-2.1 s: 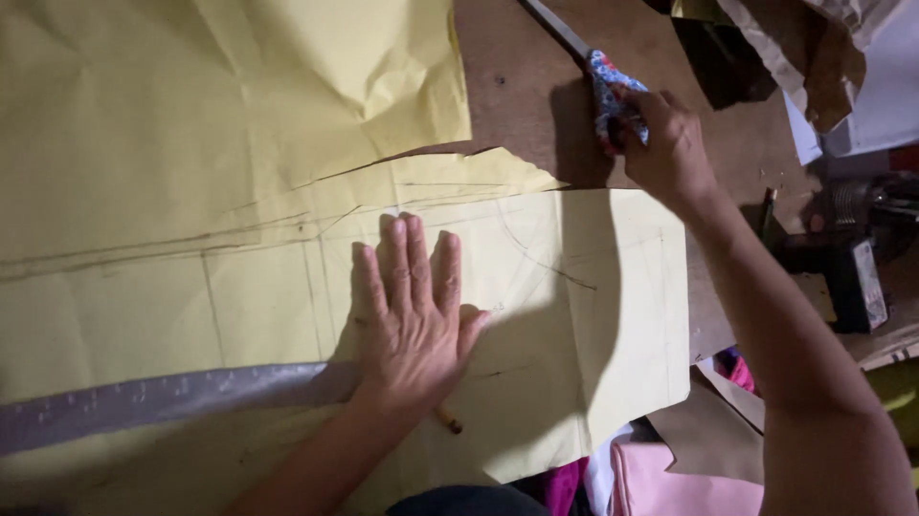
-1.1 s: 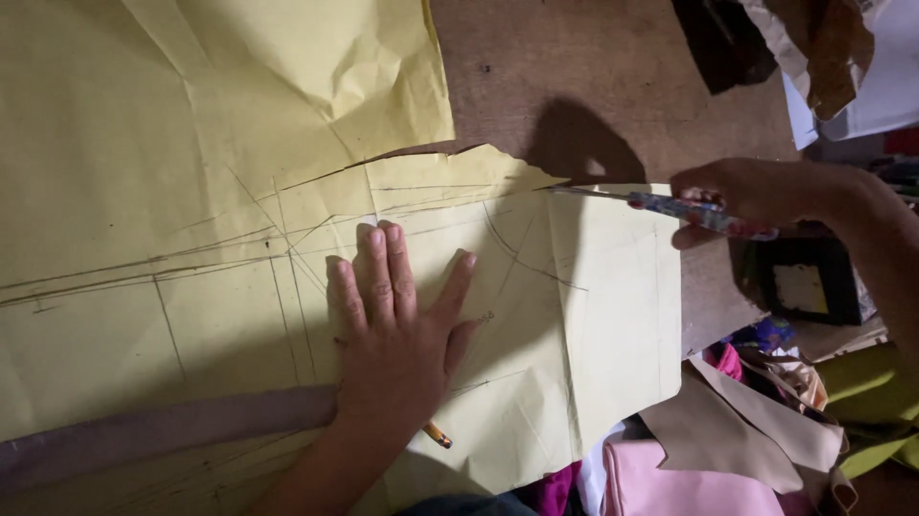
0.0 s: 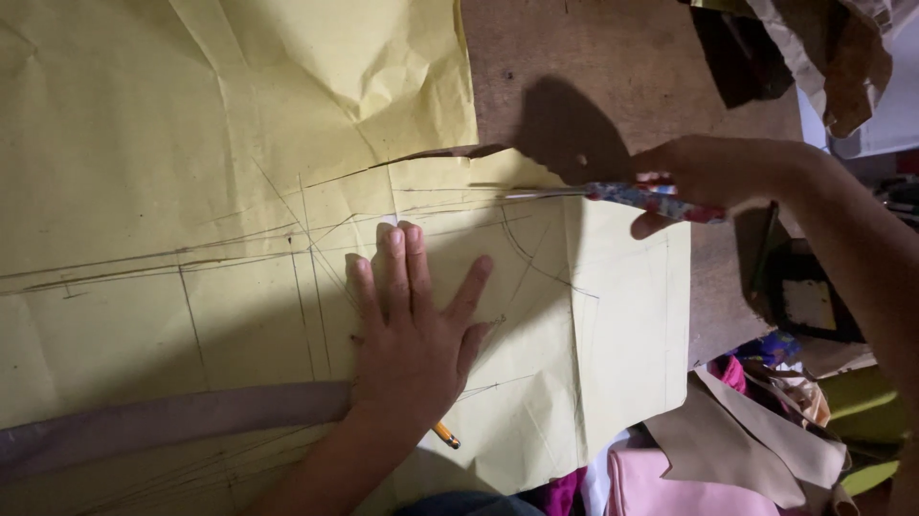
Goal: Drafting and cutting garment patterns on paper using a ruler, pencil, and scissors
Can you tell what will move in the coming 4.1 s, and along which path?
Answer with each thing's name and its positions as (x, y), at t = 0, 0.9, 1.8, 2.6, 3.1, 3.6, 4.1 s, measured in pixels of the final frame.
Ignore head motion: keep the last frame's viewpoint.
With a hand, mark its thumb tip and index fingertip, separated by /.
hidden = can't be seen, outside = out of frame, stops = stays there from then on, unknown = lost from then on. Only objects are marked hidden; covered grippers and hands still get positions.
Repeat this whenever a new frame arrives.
scissors with floral handles: (610, 193) (569, 192) (524, 198) (506, 196) (495, 195) (472, 160) (451, 155)
left hand: (489, 319)/(492, 253) (487, 324)/(488, 259) (485, 335)/(481, 266) (486, 335)/(481, 266) (488, 335)/(481, 262) (479, 334)/(470, 266) (484, 335)/(471, 262)
right hand: (638, 232)/(608, 188) (598, 236)/(593, 212) (552, 239)/(579, 217) (535, 238)/(566, 201) (522, 235)/(557, 202) (514, 200)/(514, 165) (500, 190)/(507, 158)

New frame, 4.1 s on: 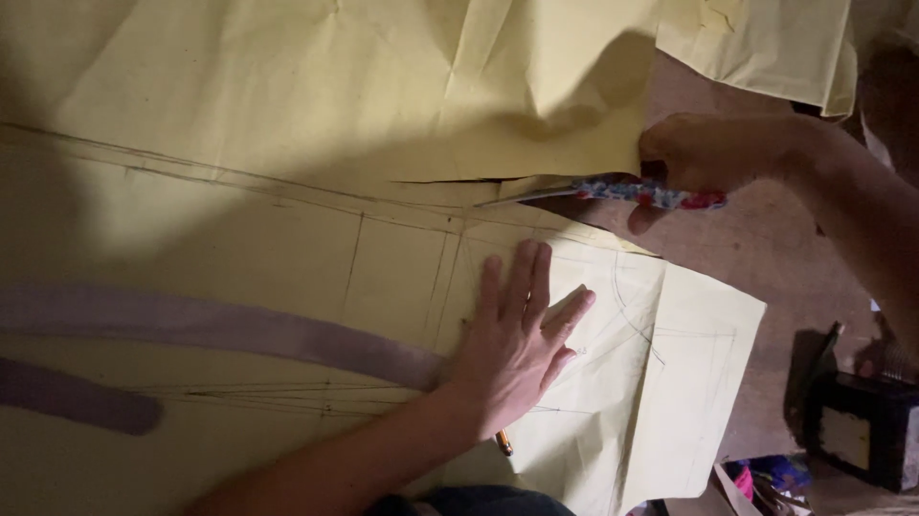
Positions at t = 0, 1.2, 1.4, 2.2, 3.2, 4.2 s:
scissors with floral handles: (603, 191) (593, 185) (593, 185) (580, 214) (559, 222) (523, 220)
right hand: (635, 234)/(645, 209) (621, 226)/(660, 211) (625, 219)/(607, 197) (607, 258)/(621, 232) (578, 270)/(564, 235) (545, 267)/(578, 245)

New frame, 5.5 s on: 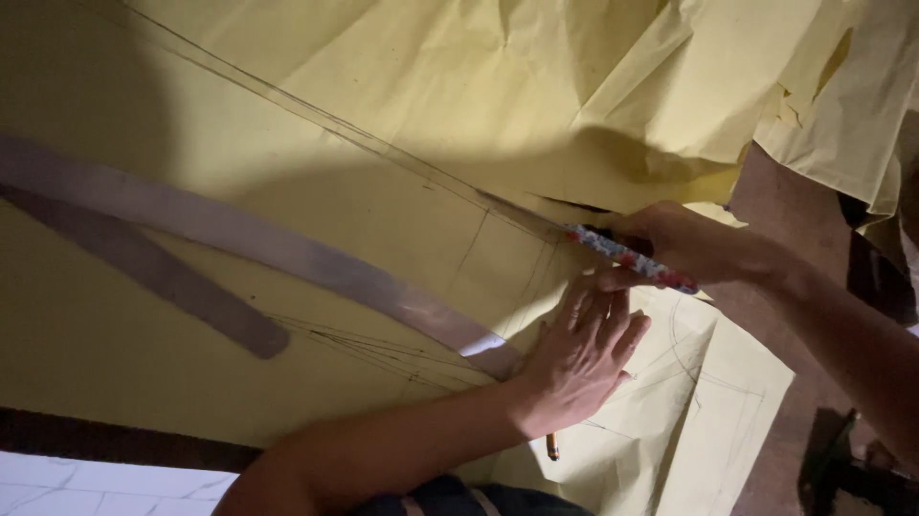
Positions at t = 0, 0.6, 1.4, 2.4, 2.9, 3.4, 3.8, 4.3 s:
scissors with floral handles: (589, 238) (565, 231) (537, 213) (521, 197) (498, 189) (491, 183) (466, 175) (467, 173)
left hand: (626, 380)/(646, 313) (631, 383)/(649, 315) (632, 381)/(650, 312) (636, 379)/(654, 310) (644, 379)/(657, 312) stops
right hand: (599, 289)/(629, 267) (587, 270)/(587, 268) (560, 254)/(569, 254) (529, 245)/(573, 234) (506, 235)/(556, 221) (506, 233)/(550, 213) (473, 216)/(526, 215) (478, 216)/(528, 213)

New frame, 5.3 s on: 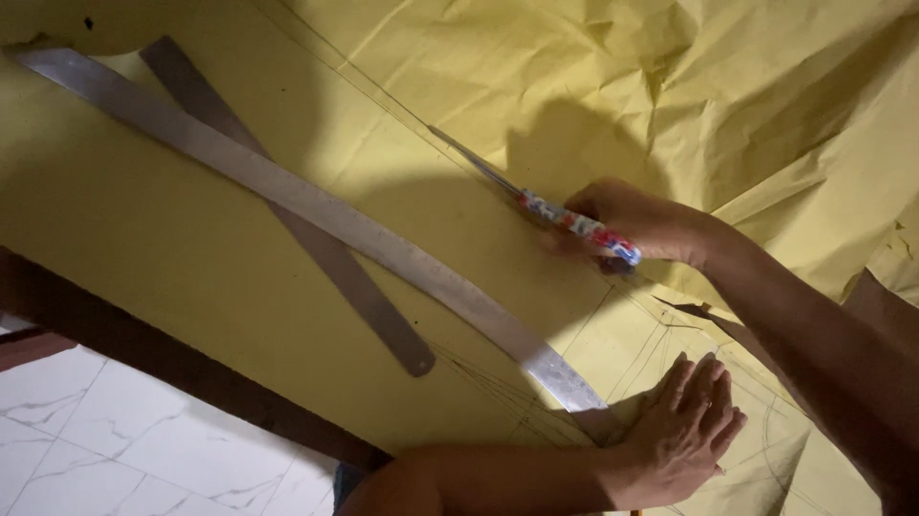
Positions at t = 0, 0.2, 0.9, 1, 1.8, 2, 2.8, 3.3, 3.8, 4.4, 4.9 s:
scissors with floral handles: (538, 206) (531, 200) (533, 207) (534, 206) (510, 187) (493, 172) (485, 161) (488, 166) (864, 396) (704, 429) (704, 429)
small yellow paper scrap: hidden hidden hidden hidden hidden hidden hidden hidden hidden (781, 433) (765, 362)
left hand: (723, 473)/(740, 405) (722, 475)/(744, 410) (723, 471)/(743, 410) (725, 480)/(750, 415) (726, 481)/(749, 416) (726, 483)/(753, 418) (725, 474)/(750, 416) (718, 460)/(738, 416) (664, 377)/(676, 379) (635, 241)/(676, 249) (629, 249)/(674, 239)
right hand: (542, 244)/(595, 251) (531, 240)/(587, 241) (533, 245)/(587, 243) (531, 244)/(589, 255) (510, 223)/(559, 237) (498, 213)/(541, 225) (484, 202)/(543, 204) (483, 210)/(552, 225) (848, 467)/(833, 393) (793, 434)/(790, 437) (796, 373)/(795, 365)

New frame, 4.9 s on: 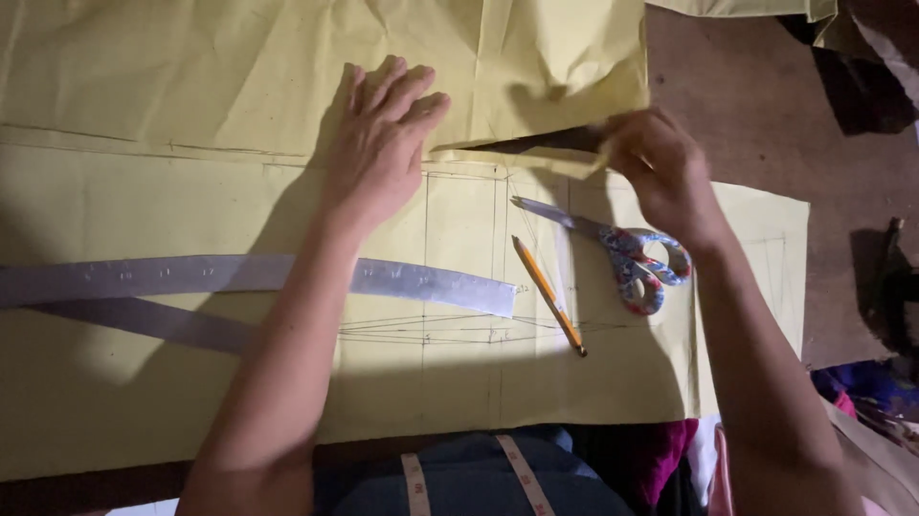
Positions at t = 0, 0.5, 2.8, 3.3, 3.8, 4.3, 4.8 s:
scissors with floral handles: (610, 241) (610, 241) (610, 241) (610, 241) (610, 241) (610, 241) (802, 243)
large yellow pattern paper: (373, 215) (373, 215) (282, 174) (376, 171) (416, 213) (377, 197) (377, 197)
small yellow paper scrap: (589, 158) (615, 222) hidden hidden hidden hidden hidden
long curved metal ruler: (208, 274) (208, 274) (236, 249) (429, 253) (535, 275) (500, 290) (508, 330)
short straight metal ruler: (136, 318) (136, 318) (44, 295) (376, 296) (501, 312) (489, 301) (484, 342)
left hand: (418, 133)/(446, 98) (491, 146)/(494, 92) (153, 243)/(55, 178) (506, 254)/(421, 181) (634, 286)/(576, 232) (639, 279)/(591, 214) (589, 313)/(557, 263)
right hand: (619, 149)/(609, 144) (639, 204)/(646, 202) (547, 65)/(556, 76) unknown

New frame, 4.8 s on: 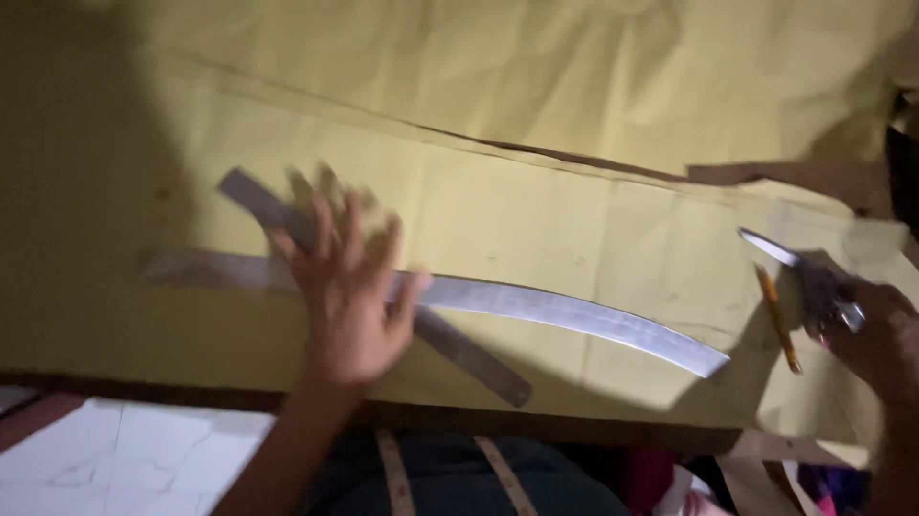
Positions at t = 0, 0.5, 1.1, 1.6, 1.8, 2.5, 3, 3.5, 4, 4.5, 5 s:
scissors with floral handles: (807, 275) (592, 220) (453, 126) (437, 122) (431, 120) (430, 125) (385, 110) (376, 107) (375, 111) (327, 97) (317, 95)
long curved metal ruler: (445, 292) (418, 281) stops
left hand: (422, 275)/(399, 222) (339, 175)/(216, 75) (336, 156)/(203, 71) (339, 162)/(212, 70) (338, 162)/(212, 72) (336, 160)/(204, 68) (334, 165)/(200, 78) (332, 165)/(193, 75) (334, 166)/(192, 76) (335, 167)/(197, 77) (337, 169)/(189, 76)
right hand: (807, 307)/(817, 298) (593, 265)/(608, 248) (464, 172)/(491, 149) (456, 156)/(474, 156) (450, 163)/(478, 143) (454, 167)/(480, 158) (395, 144)/(436, 140) (389, 144)/(426, 131) (397, 150)/(425, 142) (344, 131)/(380, 135) (340, 133)/(378, 110)

